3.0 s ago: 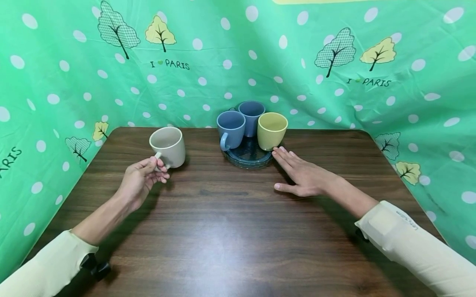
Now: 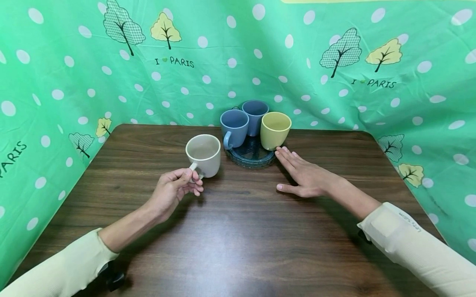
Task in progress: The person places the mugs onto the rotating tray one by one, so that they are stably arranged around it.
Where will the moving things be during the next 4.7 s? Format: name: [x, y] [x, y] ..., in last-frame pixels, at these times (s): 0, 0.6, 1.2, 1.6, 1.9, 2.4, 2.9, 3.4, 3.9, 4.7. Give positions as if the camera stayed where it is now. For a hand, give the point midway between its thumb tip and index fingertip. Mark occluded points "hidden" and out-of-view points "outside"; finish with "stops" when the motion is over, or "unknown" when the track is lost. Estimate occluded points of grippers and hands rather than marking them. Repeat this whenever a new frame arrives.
beige mug: [204, 156] [215, 155] [228, 153] [234, 153] [234, 152] [239, 147] [245, 144] [249, 139] [253, 138] [256, 140]
left hand: [202, 176] [213, 175] [225, 174] [230, 174] [231, 173] [237, 168] [244, 164] [249, 158] [254, 155] [252, 152]

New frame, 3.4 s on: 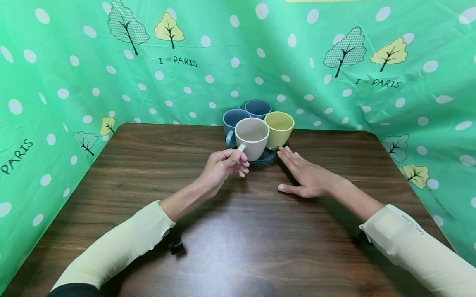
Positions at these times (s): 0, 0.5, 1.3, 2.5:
left hand: [251, 157] [256, 155] [254, 151] [235, 147]

